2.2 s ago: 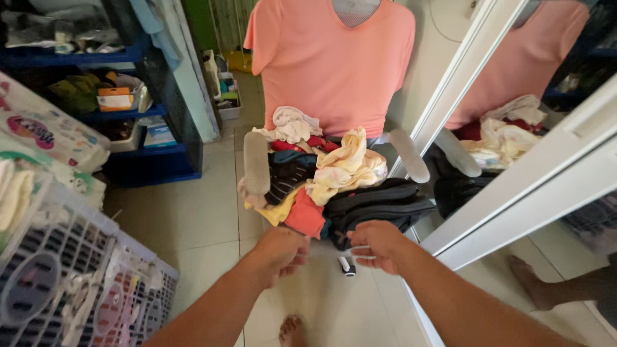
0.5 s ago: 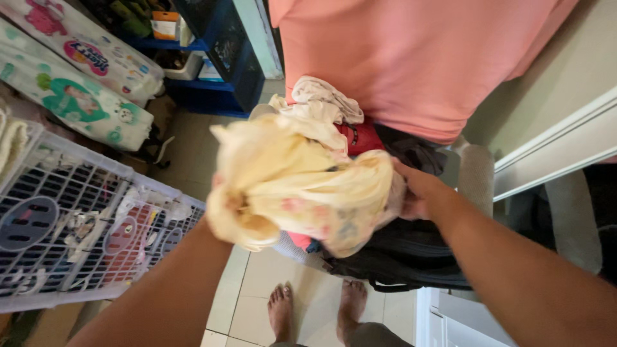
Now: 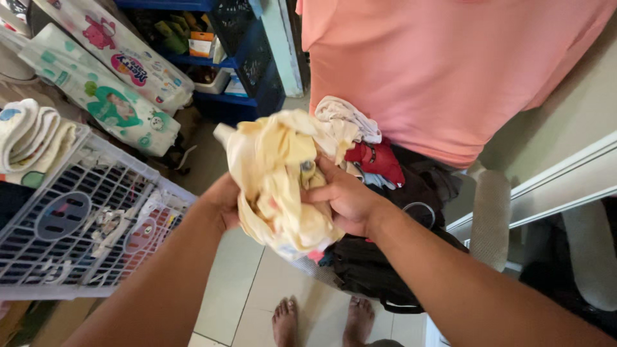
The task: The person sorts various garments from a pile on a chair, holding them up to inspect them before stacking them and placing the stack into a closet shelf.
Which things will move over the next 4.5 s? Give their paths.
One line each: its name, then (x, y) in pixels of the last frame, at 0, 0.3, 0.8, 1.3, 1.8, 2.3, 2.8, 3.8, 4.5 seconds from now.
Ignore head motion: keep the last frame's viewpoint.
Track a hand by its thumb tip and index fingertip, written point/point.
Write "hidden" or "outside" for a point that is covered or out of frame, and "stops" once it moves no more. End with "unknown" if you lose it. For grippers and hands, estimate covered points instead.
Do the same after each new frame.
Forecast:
pale yellow floral cloth: (287, 183) (310, 219) (288, 222) (288, 207) (168, 193) (18, 209) outside outside outside
red Tribal Gear T-shirt: (376, 159) (376, 159) (376, 159) (376, 159) (376, 159) (376, 159) (376, 159) (376, 159) (390, 164)
silver-rimmed ring: (418, 215) (418, 214) (418, 213) (383, 233) hidden hidden hidden hidden (392, 232)
left hand: (265, 164)/(285, 170) (297, 198)/(324, 203) (267, 205)/(292, 205) (269, 193)/(295, 192) (66, 226)/(105, 192) outside outside (113, 153)/(118, 150) (325, 198)/(323, 197)
right hand: (299, 198)/(295, 148) (343, 219)/(322, 184) (433, 215)/(424, 208) (382, 236)/(374, 223) (266, 140)/(219, 144) (164, 93)/(145, 85) (84, 208)/(84, 201) (287, 210)/(289, 201) (402, 160)/(402, 160)

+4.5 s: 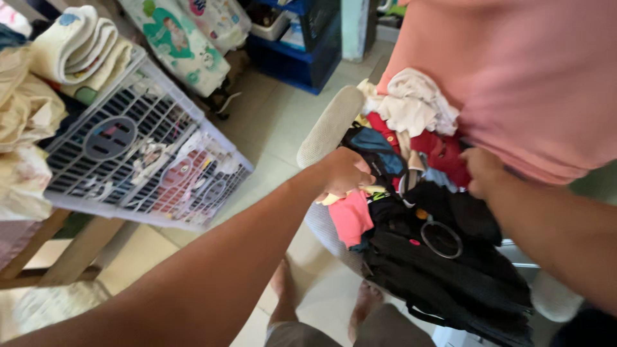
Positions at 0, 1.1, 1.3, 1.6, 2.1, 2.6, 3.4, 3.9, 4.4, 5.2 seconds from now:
crumpled white garment: (413, 104) (413, 104) (413, 104) (413, 104) (413, 104) (408, 102) (403, 129) (211, 111) outside hidden
red Tribal Gear T-shirt: (445, 157) (484, 162) (477, 184) (441, 203) (429, 238) stops
left hand: (374, 180)/(370, 179) (404, 172)/(402, 176) (407, 164)/(404, 181) (382, 163)/(420, 187) (395, 208)/(386, 205) (378, 183)/(371, 184) (397, 164)/(422, 137) (199, 112)/(215, 97) (5, 47)/(27, 52) (357, 140)/(357, 149)
right hand: (458, 155)/(458, 154) (526, 180)/(510, 145) (535, 201)/(501, 166) (510, 225)/(461, 178) (484, 248)/(481, 246) (413, 134)/(403, 126) (448, 126)/(407, 110) (332, 153)/(330, 150) (244, 163)/(246, 165) (430, 148)/(442, 153)

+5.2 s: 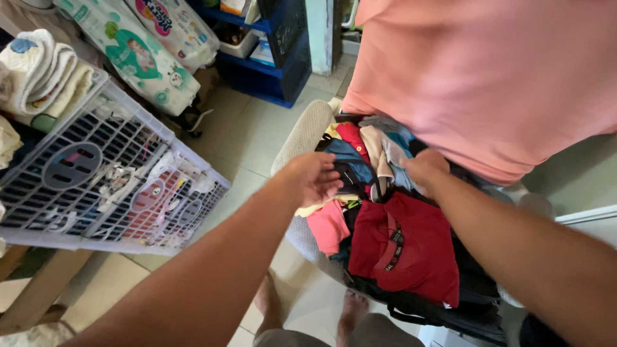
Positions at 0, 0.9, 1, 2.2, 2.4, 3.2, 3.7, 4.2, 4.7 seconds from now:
red Tribal Gear T-shirt: (405, 246) (405, 246) (405, 246) (349, 184) (360, 191) (348, 216) (348, 235) (390, 234) (403, 263)
left hand: (334, 158)/(334, 166) (366, 201)/(365, 209) (369, 204)/(367, 214) (283, 136)/(342, 138) (275, 141)/(343, 141) (298, 151)/(376, 135) (309, 182)/(364, 185) (384, 212)/(361, 201) (373, 238)/(352, 230)
right hand: (402, 163)/(413, 167) (418, 189)/(428, 183) (423, 218)/(431, 220) (416, 152)/(383, 158) (421, 155)/(398, 144) (379, 126)/(349, 118) (365, 194)/(376, 157) (412, 206)/(391, 204) (436, 244)/(439, 243)

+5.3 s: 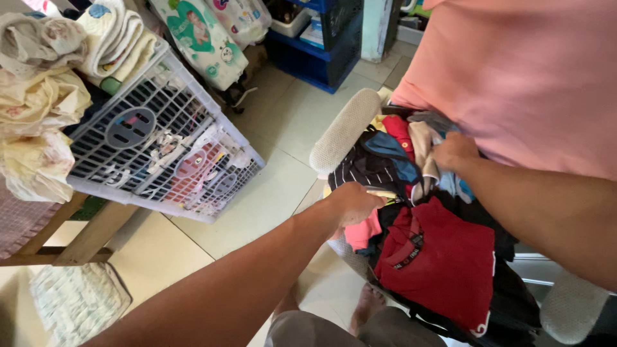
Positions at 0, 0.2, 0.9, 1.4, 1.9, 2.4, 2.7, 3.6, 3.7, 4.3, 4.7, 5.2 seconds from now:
teal color-block shirt: (453, 154) (459, 149) hidden hidden hidden (498, 290) (581, 333) outside hidden (467, 272) (448, 280) (448, 280)
beige polo shirt: (422, 149) (422, 149) (422, 149) (422, 149) (422, 149) (422, 149) (422, 149) (422, 149) (422, 149) (422, 149) (422, 149) (430, 136)
light blue T-shirt: (447, 178) (447, 178) (447, 178) (447, 178) (447, 178) (447, 178) (447, 178) (447, 178) (447, 178) (447, 178) (454, 178) (463, 178)
left hand: (384, 201)/(371, 200) (384, 190)/(377, 194) (467, 97)/(447, 132) (445, 119)/(447, 126) (396, 159)/(370, 157) (384, 186)/(365, 187) (408, 208)/(392, 217) (409, 158)/(428, 138) (401, 167)/(411, 158) (387, 247)/(376, 212) (391, 213)/(375, 177) (375, 207)/(360, 174)
right hand: (437, 149)/(446, 146) (456, 137)/(462, 142) (611, 99)/(574, 95) (474, 178)/(453, 115) (516, 196)/(488, 144) (482, 253)/(471, 229) (462, 211)/(449, 189) (499, 201)/(472, 122) (508, 236)/(476, 164) (469, 269)/(463, 235) (420, 147)/(433, 131) (427, 148)/(438, 150)

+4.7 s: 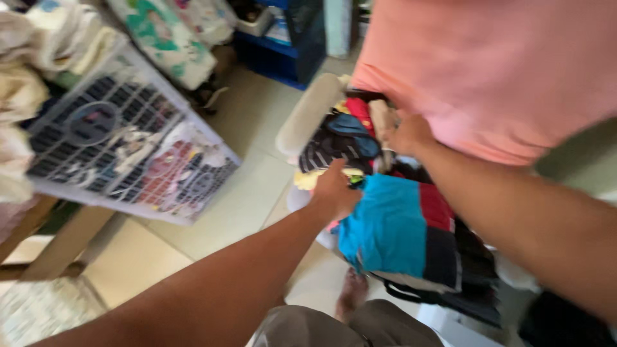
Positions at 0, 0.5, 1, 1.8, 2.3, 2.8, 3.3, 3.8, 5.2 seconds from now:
beige polo shirt: (383, 123) (385, 118) (419, 94) (324, 82) (331, 114) (349, 119) (308, 125) (339, 194) (346, 227)
light blue T-shirt: (407, 143) (414, 147) (422, 152) (418, 90) (449, 131) (549, 58) (463, 83) (393, 128) (403, 211)
orange palm-print garment: hidden hidden hidden hidden hidden (455, 180) hidden hidden (430, 177)
left hand: (359, 196)/(342, 163) (342, 190)/(327, 161) (370, 151)/(352, 127) (346, 79)/(389, 84) (338, 83)/(390, 85) (337, 72)/(394, 75) (317, 74)/(378, 76) (324, 66)/(390, 66) (396, 225)/(392, 190)
right hand: (384, 134)/(396, 119) (392, 136)/(403, 138) (446, 110)/(453, 104) (435, 82)/(423, 12) (461, 113)/(451, 94) outside (505, 21)/(460, 16) (414, 63)/(393, 79) (447, 195)/(447, 202)

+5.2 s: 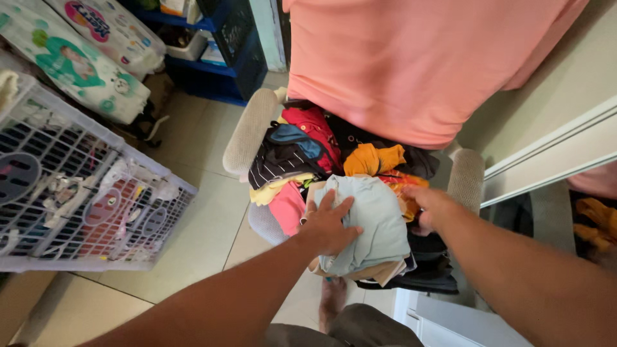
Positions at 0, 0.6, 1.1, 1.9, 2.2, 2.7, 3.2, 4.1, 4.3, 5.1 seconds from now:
orange palm-print garment: (386, 173) (389, 1) (341, 90) (314, 111) (363, 141) (366, 223) (363, 234) (381, 227) stops
left hand: (362, 230)/(353, 196) (370, 186)/(369, 185) (268, 73)/(308, 37) (266, 84)/(310, 62) (311, 107)/(336, 110) (353, 247)/(351, 244) (360, 241)/(352, 208) (309, 217)/(307, 208) (307, 220)/(307, 212) (311, 226)/(308, 219)
right hand: (404, 189)/(405, 194) outside outside (366, 105)/(359, 102) (398, 129)/(383, 110) (372, 185)/(372, 167) (372, 202)/(378, 177) (319, 146)/(333, 138) (327, 151)/(336, 141) (330, 137)/(336, 135)

